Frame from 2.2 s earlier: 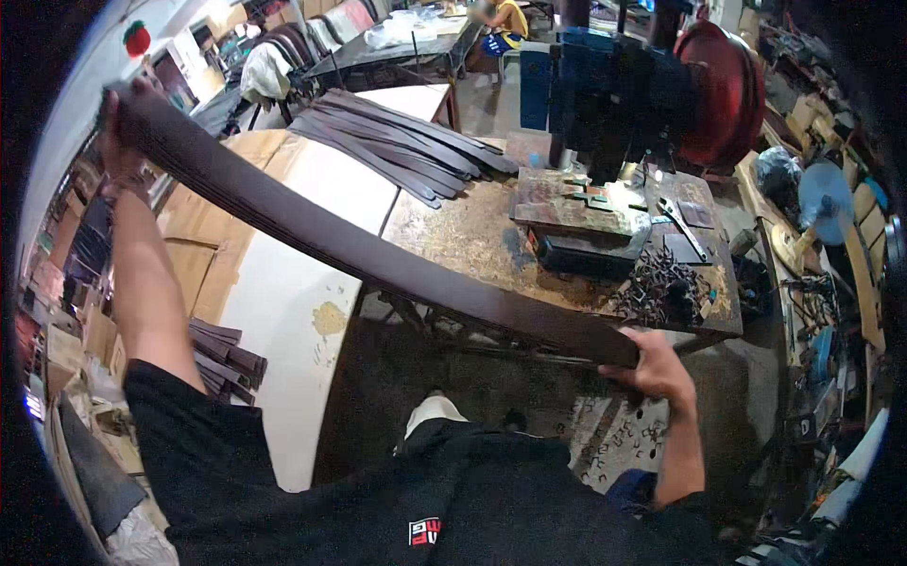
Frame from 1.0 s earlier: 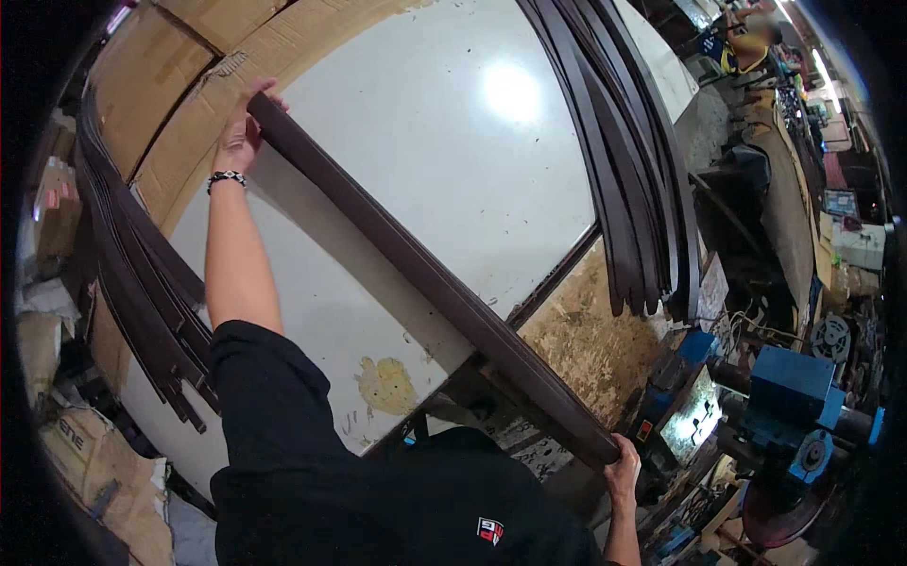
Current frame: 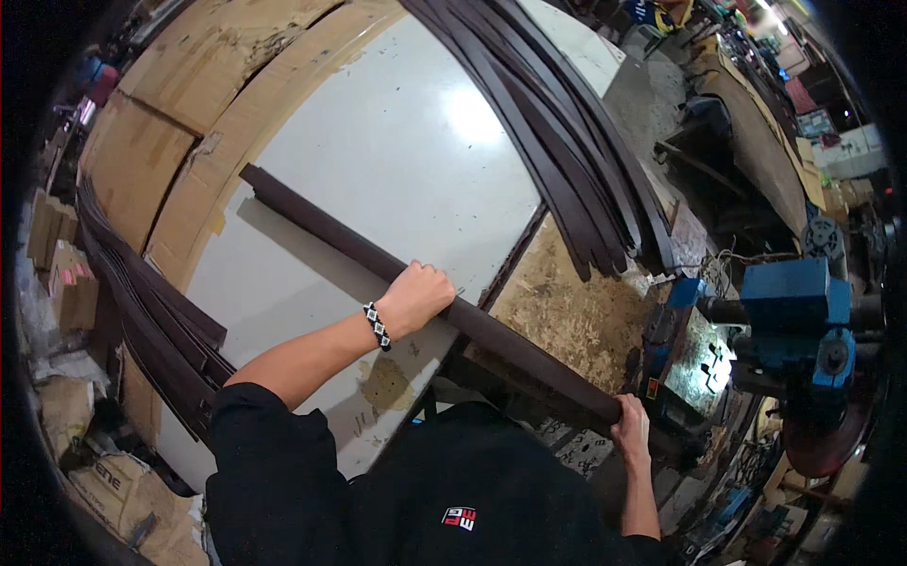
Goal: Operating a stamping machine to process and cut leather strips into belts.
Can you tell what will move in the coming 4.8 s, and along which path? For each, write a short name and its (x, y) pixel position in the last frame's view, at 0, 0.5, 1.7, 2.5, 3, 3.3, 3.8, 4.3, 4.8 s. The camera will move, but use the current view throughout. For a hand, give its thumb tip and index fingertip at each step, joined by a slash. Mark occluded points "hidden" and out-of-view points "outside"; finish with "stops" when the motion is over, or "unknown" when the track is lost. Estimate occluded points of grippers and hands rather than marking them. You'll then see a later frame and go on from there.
stack of long dark brown leather strips: (451, 307) (533, 366) (559, 382) (562, 380) (580, 388) (589, 375) (598, 356) (593, 350) (590, 344)
left hand: (428, 300)/(433, 293) (447, 305)/(463, 298) (437, 300)/(454, 294) (445, 317)/(463, 297) (610, 419)/(630, 396) (617, 394)/(626, 383) (611, 374)/(612, 361) (610, 362)/(612, 354) (608, 357)/(612, 350)
right hand: (615, 425)/(617, 399) (605, 421)/(617, 398) (631, 435)/(639, 421) (634, 438)/(643, 422) (667, 448)/(676, 430) (682, 425)/(690, 411) (678, 416)/(687, 403) (681, 414)/(699, 393) (670, 412)/(691, 387)

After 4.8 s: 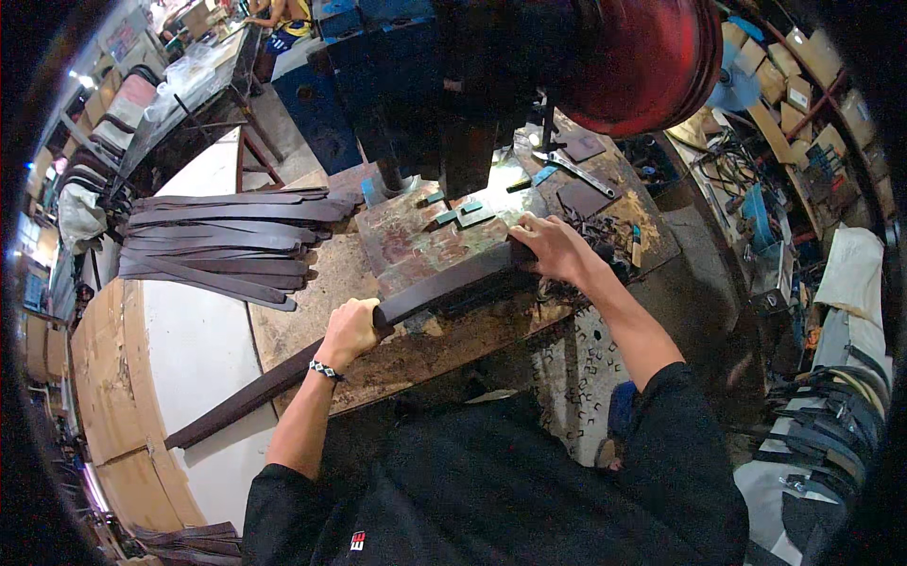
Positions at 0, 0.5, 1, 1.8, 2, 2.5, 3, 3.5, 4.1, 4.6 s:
stack of long dark brown leather strips: (343, 337) (352, 333) (347, 333) (351, 333) (349, 330) (357, 322) stops
left hand: (375, 323)/(377, 313) (382, 325)/(376, 319) (377, 324)/(376, 316) (392, 322)/(381, 310) (392, 322)/(380, 309) (395, 323)/(380, 306) (395, 316)/(383, 299) (389, 319)/(382, 293) (396, 316)/(387, 292) (396, 316)/(389, 289)
right hand: (534, 267)/(515, 230) (530, 260)/(519, 233) (527, 266)/(513, 234) (463, 293)/(449, 259) (493, 277)/(476, 237) (552, 244)/(549, 228) (543, 238)/(547, 233) (533, 250)/(531, 216) stops

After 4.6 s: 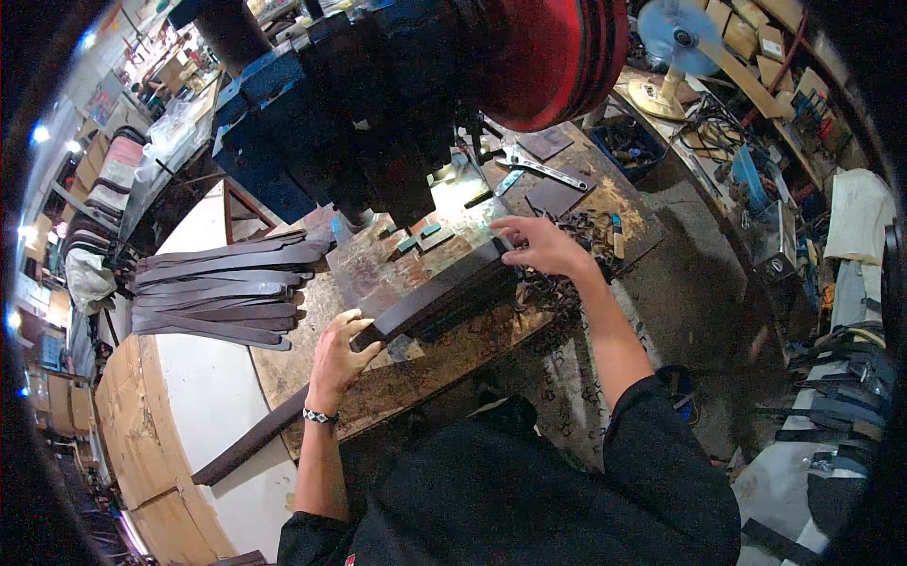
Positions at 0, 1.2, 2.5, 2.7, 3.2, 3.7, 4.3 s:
stack of long dark brown leather strips: (343, 351) (344, 370) (330, 390) (326, 392) (322, 397) stops
left hand: (378, 345)/(369, 320) (349, 387)/(327, 351) (271, 441)/(269, 425) (267, 440)/(269, 426) (265, 442)/(268, 431) (246, 456)/(246, 446) (228, 452)/(231, 445)
right hand: (504, 258)/(494, 230) (425, 321)/(388, 275) (380, 356)/(341, 349) (385, 359)/(345, 348) (356, 378)/(329, 369) (347, 379)/(317, 369) (354, 378)/(326, 366)

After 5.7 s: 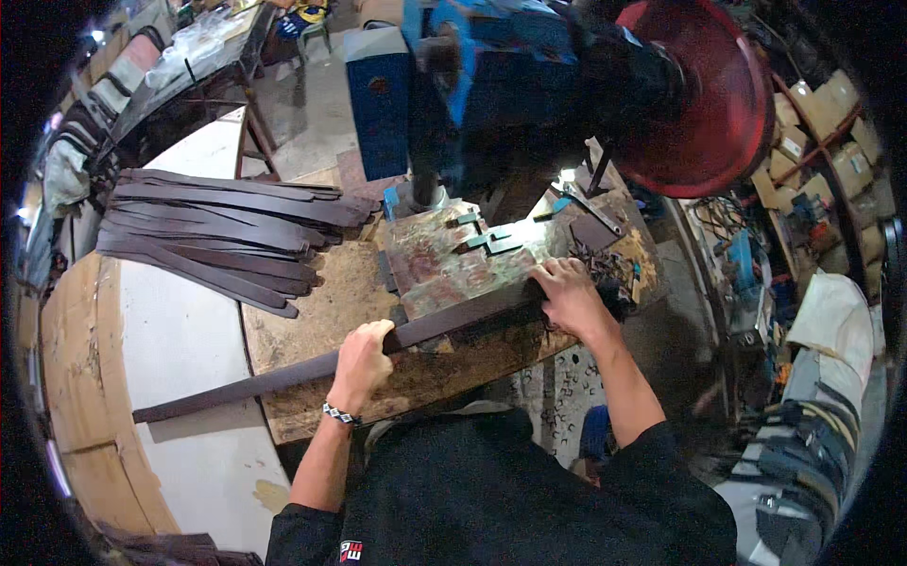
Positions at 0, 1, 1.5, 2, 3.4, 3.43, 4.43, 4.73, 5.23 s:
stack of long dark brown leather strips: (361, 352) (322, 359) (340, 356) (389, 343) (422, 331) (422, 330) (367, 357) (363, 356) (374, 356)
left hand: (390, 348)/(391, 325) (468, 355)/(449, 355) (471, 349)/(450, 353) (462, 333)/(451, 302) (483, 325)/(491, 290) (486, 322)/(495, 288) (498, 318)/(507, 294) (505, 319)/(512, 290) (520, 315)/(522, 279)
right hand: (546, 302)/(533, 267) (561, 285)/(541, 256) (551, 287)/(536, 259) (571, 288)/(561, 259) (607, 283)/(607, 278) (612, 283)/(613, 280) (557, 308)/(554, 292) (560, 302)/(556, 286) (574, 302)/(570, 286)

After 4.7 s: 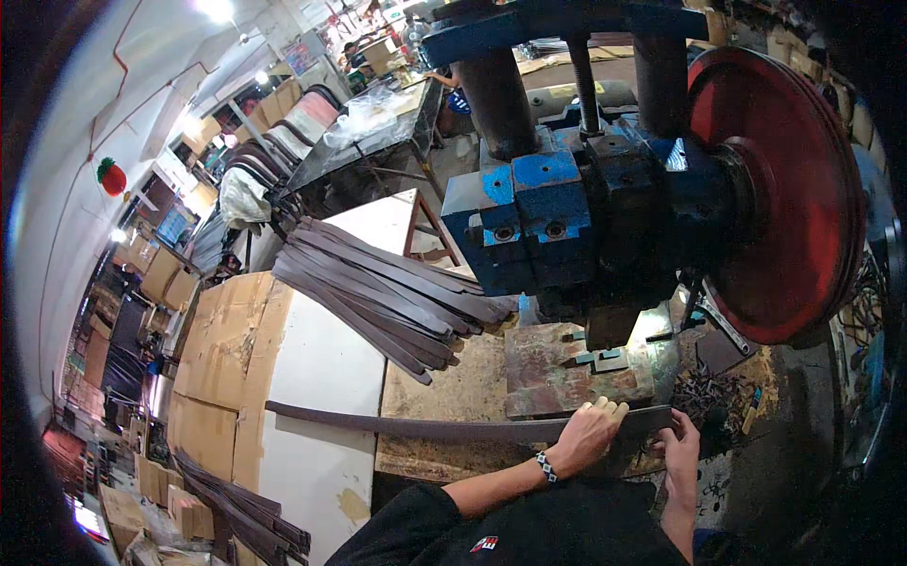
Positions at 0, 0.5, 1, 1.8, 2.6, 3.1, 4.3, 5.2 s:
stack of long dark brown leather strips: (471, 432) (475, 435) (487, 429) (460, 433) (441, 429) (415, 436) (415, 437) (330, 468)
left hand: (605, 433)/(618, 407) (618, 433)/(628, 399) (589, 423)/(586, 403) (526, 429)/(526, 396) (500, 429)/(497, 391) (581, 428)/(580, 405) (430, 419)/(457, 413) (258, 405)/(267, 400)
right hand: (664, 426)/(666, 409) (670, 431)/(674, 413) (642, 437)/(648, 408) (710, 425)/(731, 411) (705, 407)/(732, 390) (568, 484)/(526, 473) (568, 404)/(544, 379) unknown

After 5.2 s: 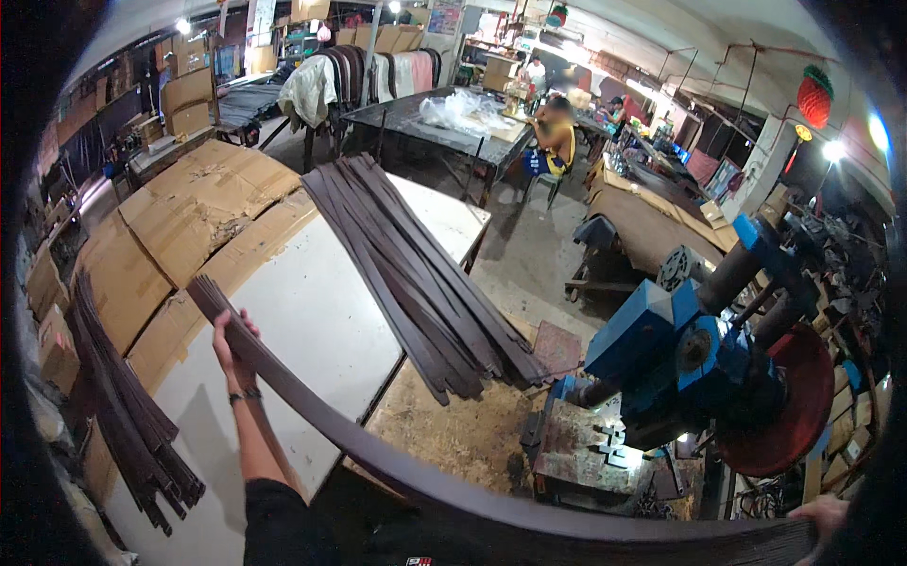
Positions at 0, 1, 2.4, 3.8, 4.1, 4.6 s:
stack of long dark brown leather strips: (418, 484) (365, 461) (343, 429) (378, 450) stops
left hand: (224, 311)/(235, 311) (202, 346)/(172, 331) (258, 338)/(232, 341) (281, 369)/(252, 360) (297, 364)/(285, 353) (315, 430)/(336, 398)
right hand: (779, 557)/(782, 514) (587, 546)/(573, 546) (579, 546)/(574, 516) (450, 513)/(467, 492) (438, 513)/(451, 490) (450, 514)/(454, 487)

